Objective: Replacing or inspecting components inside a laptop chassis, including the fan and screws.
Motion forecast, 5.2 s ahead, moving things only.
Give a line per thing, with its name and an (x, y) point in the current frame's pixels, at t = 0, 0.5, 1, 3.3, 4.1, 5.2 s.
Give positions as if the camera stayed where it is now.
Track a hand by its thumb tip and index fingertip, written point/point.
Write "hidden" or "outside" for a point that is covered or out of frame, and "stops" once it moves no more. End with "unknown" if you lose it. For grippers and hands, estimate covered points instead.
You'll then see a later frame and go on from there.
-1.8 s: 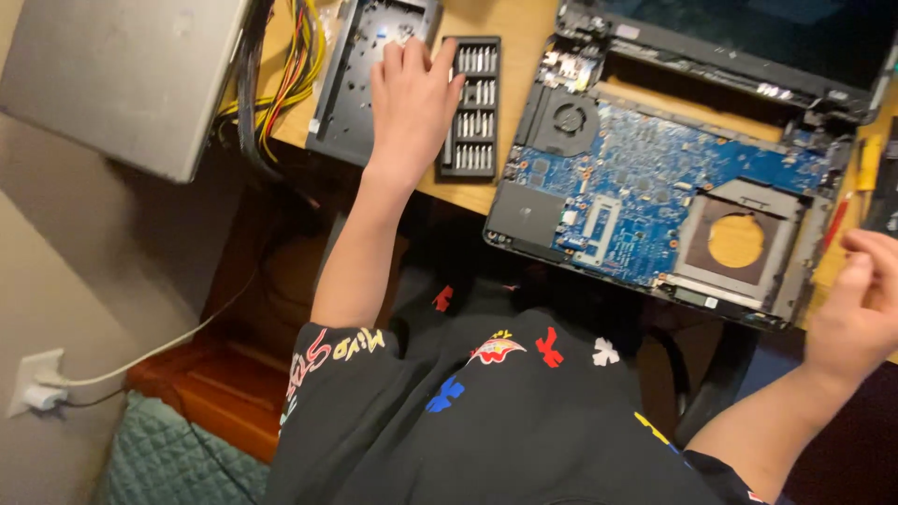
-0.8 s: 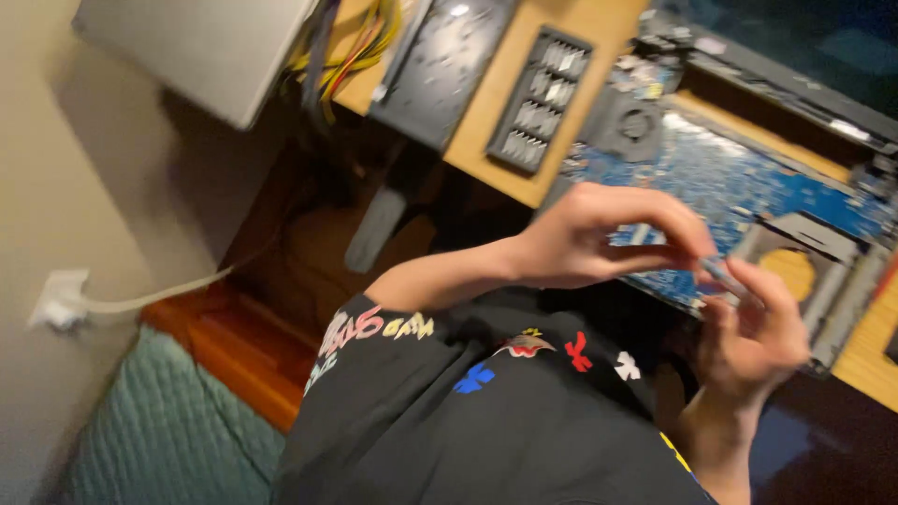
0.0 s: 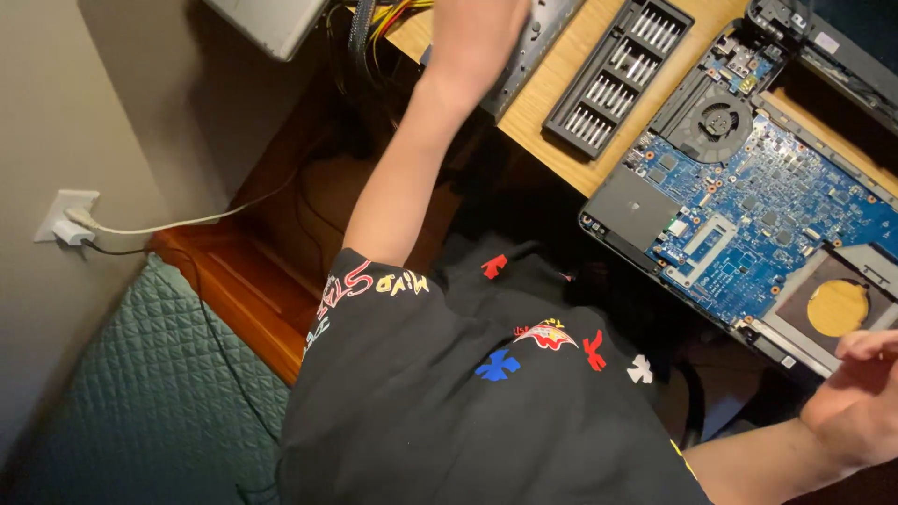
silver precision screwdriver: (867, 312) (892, 310) (873, 313) (856, 305) (850, 304) (782, 319)
right hand: (890, 379)/(863, 369) (888, 365)/(865, 351) (872, 361)/(871, 342) (855, 347)/(861, 330) (853, 344)/(852, 329) (801, 339)/(804, 336)

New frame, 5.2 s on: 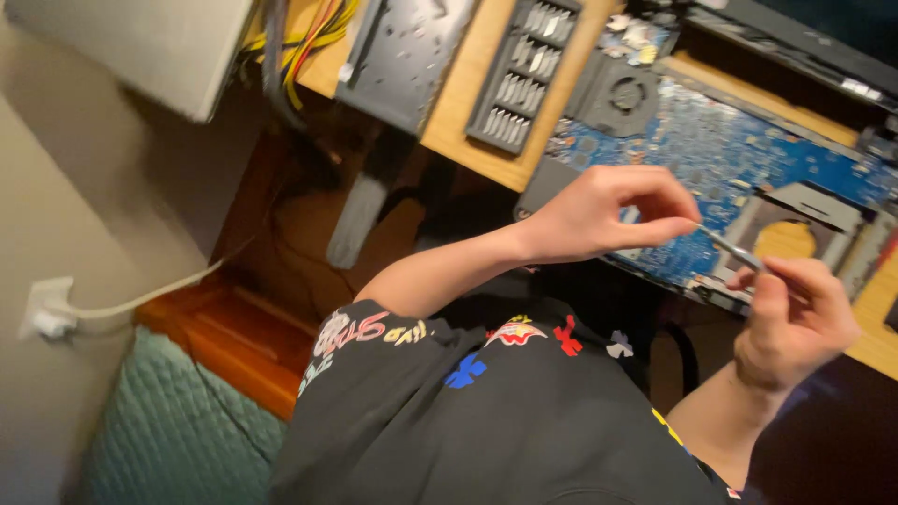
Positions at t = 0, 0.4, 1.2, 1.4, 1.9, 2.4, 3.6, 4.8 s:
silver precision screwdriver: (745, 257) (713, 263) (719, 260) (710, 269) (698, 270) (711, 270) (722, 261) (702, 285)
left hand: (686, 238)/(692, 227) (668, 234)/(674, 225) (666, 237)/(673, 231) (664, 250)/(674, 240) (660, 261)/(672, 244) (671, 254)/(687, 238) (674, 279)/(705, 270) (671, 302)/(679, 292)
right hand: (767, 273)/(770, 269) (735, 282)/(746, 267) (729, 281)/(748, 272) (725, 286)/(737, 275) (707, 287)/(718, 276) (722, 287)/(734, 276) (729, 282)/(740, 278) (680, 304)/(703, 288)

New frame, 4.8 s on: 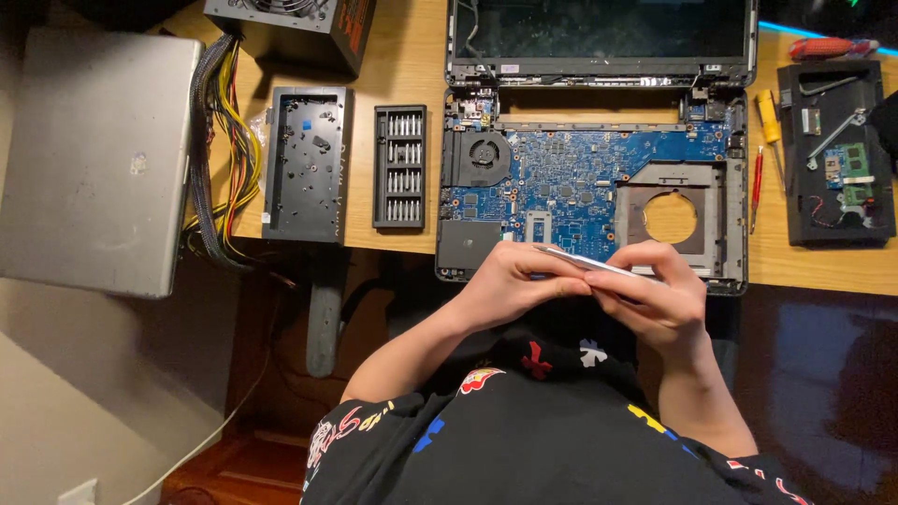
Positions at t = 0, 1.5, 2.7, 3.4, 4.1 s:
left hand: (580, 289)/(585, 278) (529, 232)/(539, 231) (540, 238)/(548, 233) (546, 245)/(554, 240) (552, 258)/(558, 247)
right hand: (591, 287)/(593, 269) (628, 266)/(637, 260) (625, 262)/(630, 258) (631, 262)/(636, 259) (630, 274)/(636, 269)

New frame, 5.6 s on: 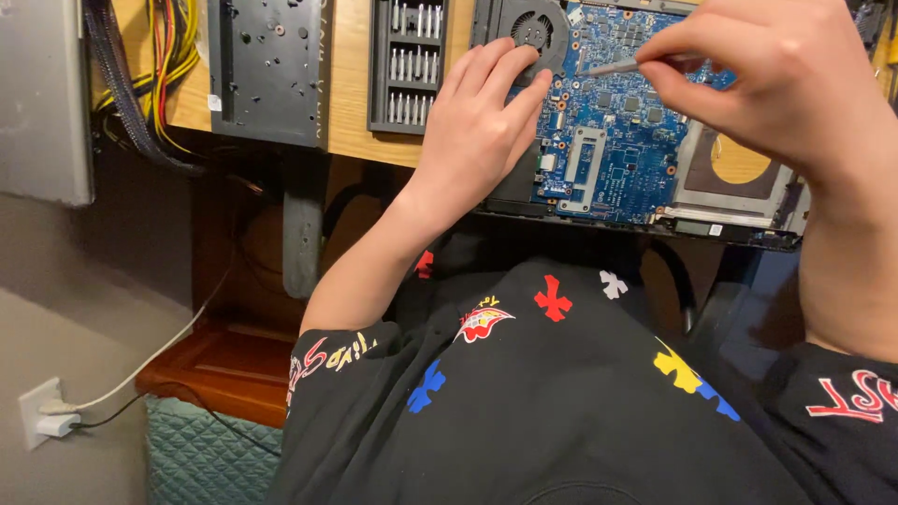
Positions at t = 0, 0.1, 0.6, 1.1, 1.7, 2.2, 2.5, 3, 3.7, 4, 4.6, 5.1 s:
silver precision screwdriver: (627, 65) (621, 58) (606, 59) (586, 54) (591, 42) (573, 62) (588, 58) (686, 69) (711, 92) (714, 98) (708, 100) (710, 121)
left hand: (533, 107)/(543, 73) (532, 107)/(544, 72) (537, 106)/(546, 69) (539, 103)/(548, 68) (539, 109)/(553, 71) (539, 111)/(547, 76) (540, 112)/(550, 75) (556, 76)/(560, 67) (552, 62)/(557, 52) (563, 55)/(551, 51) (552, 48)/(548, 42) (540, 55)/(535, 53)
right hand: (660, 66)/(663, 58) (655, 61)/(656, 54) (638, 60)/(643, 51) (608, 61)/(618, 42) (590, 52)/(624, 16) (583, 65)/(623, 16) (591, 41)/(666, 20) (706, 56)/(752, 34) (740, 79)/(754, 70) (741, 88)/(748, 83) (739, 89)/(750, 79) (748, 108)/(754, 97)

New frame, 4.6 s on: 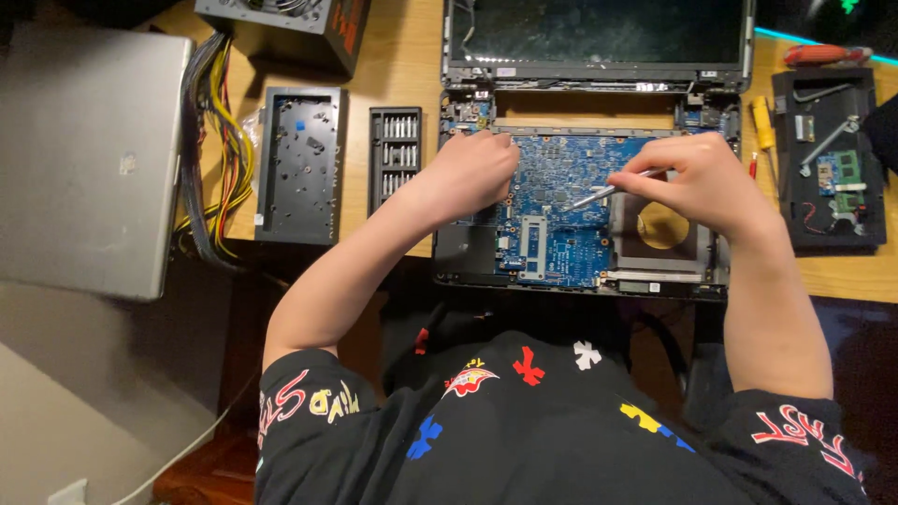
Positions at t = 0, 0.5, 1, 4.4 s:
silver precision screwdriver: (603, 192) (608, 205) (619, 211) (615, 211)
left hand: (498, 172)/(495, 168) (491, 176)/(488, 175) (506, 217)/(506, 216) (285, 126)/(274, 122)
right hand: (618, 183)/(627, 177) (627, 194)/(631, 187) (635, 210)/(639, 200) (631, 210)/(632, 203)

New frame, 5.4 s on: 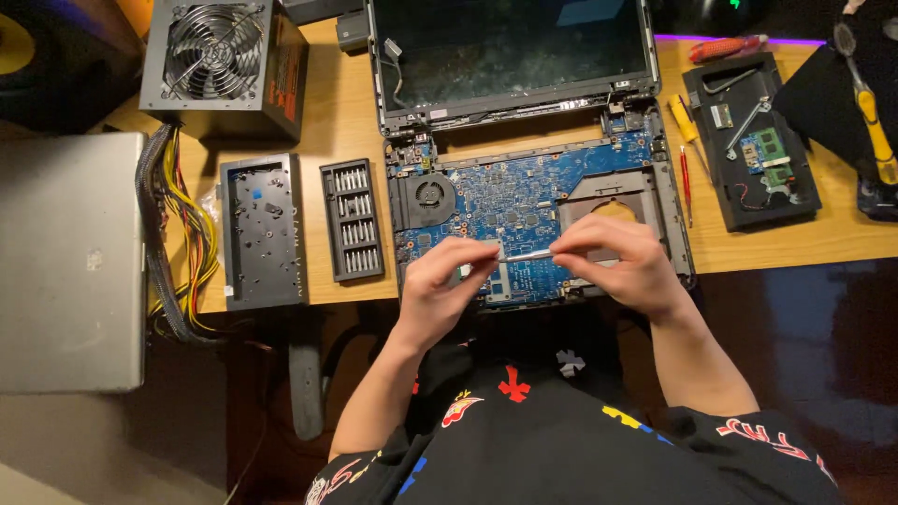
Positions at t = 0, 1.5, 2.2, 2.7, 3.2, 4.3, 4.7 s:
silver precision screwdriver: (540, 254) (545, 268) (553, 261) (562, 239) (479, 204) (465, 204) (460, 206)
left hand: (495, 267)/(497, 248) (500, 285)/(493, 268) (510, 281)/(507, 267) (484, 259)/(481, 239) (450, 234)/(444, 221) stops
right hand: (558, 261)/(559, 246) (566, 272)/(565, 259) (572, 264)/(577, 254) (585, 236)/(591, 229) (491, 206)/(494, 196) (475, 203)/(477, 194) (467, 205)/(475, 197)

